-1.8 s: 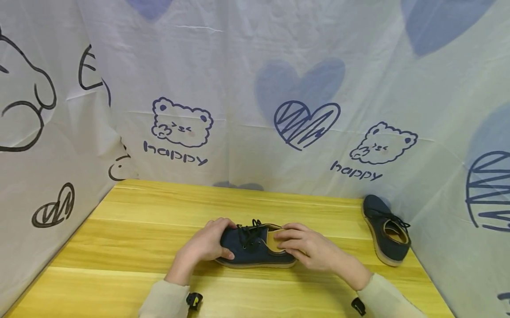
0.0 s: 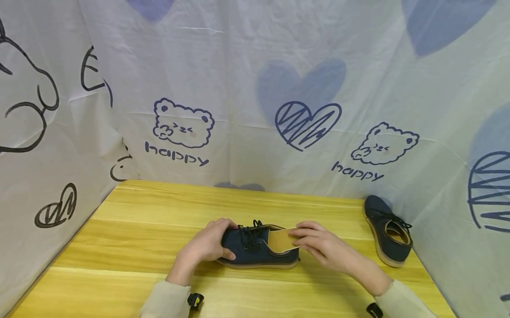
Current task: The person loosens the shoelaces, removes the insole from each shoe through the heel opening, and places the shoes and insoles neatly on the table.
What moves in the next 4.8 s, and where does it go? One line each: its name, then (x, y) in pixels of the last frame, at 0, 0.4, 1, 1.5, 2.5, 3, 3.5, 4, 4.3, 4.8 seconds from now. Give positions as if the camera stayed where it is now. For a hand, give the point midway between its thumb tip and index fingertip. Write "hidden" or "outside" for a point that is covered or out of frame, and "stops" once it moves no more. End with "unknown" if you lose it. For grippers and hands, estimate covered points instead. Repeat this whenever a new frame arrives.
tan insole: (281, 240) (284, 240) (287, 240) (289, 239) (293, 239) (297, 239) (300, 239) (304, 240) (308, 241) (319, 240)
right hand: (292, 241) (297, 240) (302, 239) (306, 239) (312, 238) (318, 239) (323, 240) (330, 242) (334, 246) (348, 248)

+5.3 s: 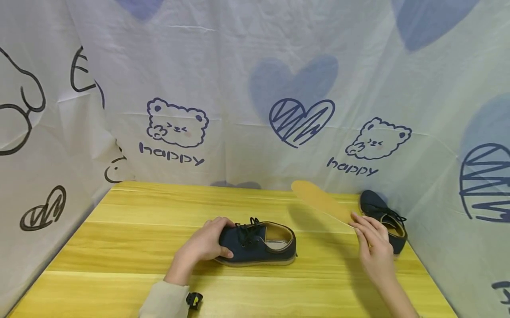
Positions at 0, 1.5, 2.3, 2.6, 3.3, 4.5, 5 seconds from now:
tan insole: (326, 204) (323, 217) stops
left hand: (234, 236) (234, 236) (235, 235) (239, 229) (248, 234) (233, 226) (226, 241)
right hand: (346, 223) (321, 229) (316, 216) (301, 217) (284, 229) (268, 251) (255, 248)

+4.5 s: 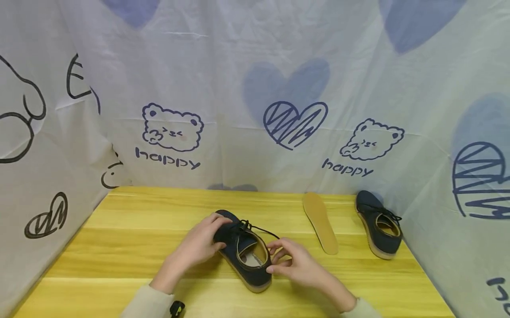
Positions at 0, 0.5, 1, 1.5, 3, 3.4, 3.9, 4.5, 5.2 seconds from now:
navy lace-up shoe: (241, 248) (236, 248) (228, 244) (219, 235) (209, 218) stops
left hand: (229, 229) (222, 244) (219, 250) (211, 238) (199, 218) stops
right hand: (264, 253) (251, 250) (235, 247) (226, 236) (215, 217) (217, 219) (240, 216) (296, 213) (358, 210)

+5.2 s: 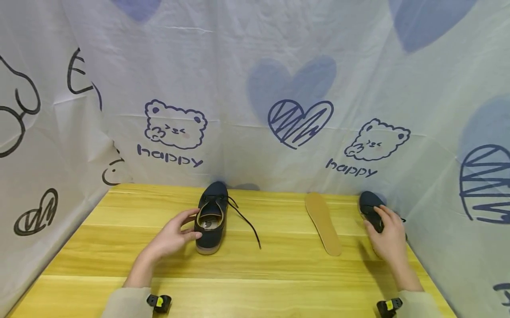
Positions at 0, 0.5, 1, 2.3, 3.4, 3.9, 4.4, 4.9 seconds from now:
navy lace-up shoe: (378, 219) (380, 224) (378, 226) (383, 252) (396, 275) (391, 282) (376, 283) (347, 278)
black shoelace: hidden hidden hidden (386, 240) (401, 266) (397, 272) (380, 274) (352, 269)
right hand: (363, 211) (374, 213) (375, 216) (383, 244) (406, 275) (405, 284) (386, 282) (359, 275)

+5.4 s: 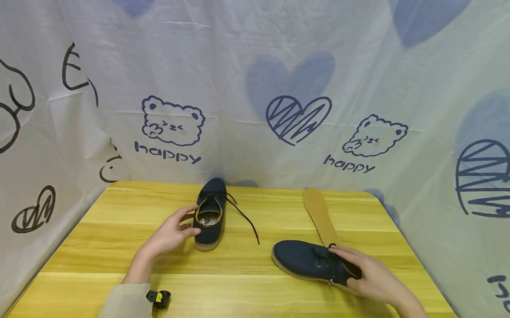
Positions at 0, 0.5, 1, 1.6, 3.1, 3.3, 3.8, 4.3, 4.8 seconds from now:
navy lace-up shoe: (320, 264) (291, 261) (272, 260) (254, 259) (256, 259) (256, 259) (257, 259) (256, 259) hidden
black shoelace: (328, 256) (299, 253) (280, 252) (263, 252) (262, 249) (262, 247) stops
left hand: (200, 214) (200, 213) (213, 208) (248, 237) (249, 251) stops
right hand: (331, 259) (304, 253) (286, 250) (267, 247) (263, 232) (263, 233) (263, 232) (262, 228) (262, 225)

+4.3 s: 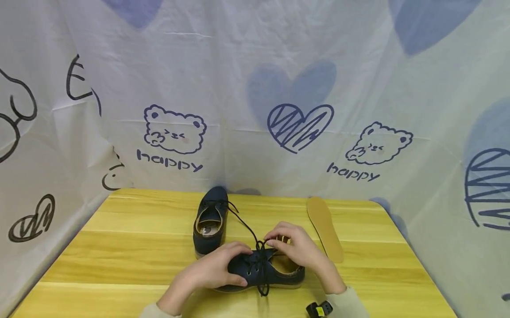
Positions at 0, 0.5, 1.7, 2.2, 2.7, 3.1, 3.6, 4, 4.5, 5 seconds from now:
black shoelace: (263, 255) (263, 253) (265, 248) (266, 244) (269, 241) (271, 238) (273, 237) (275, 235) (277, 234) (279, 233)
right hand: (264, 237) (264, 235) (267, 229) (270, 226) (275, 222) (279, 219) (282, 217) (285, 215) (289, 212) (292, 211)

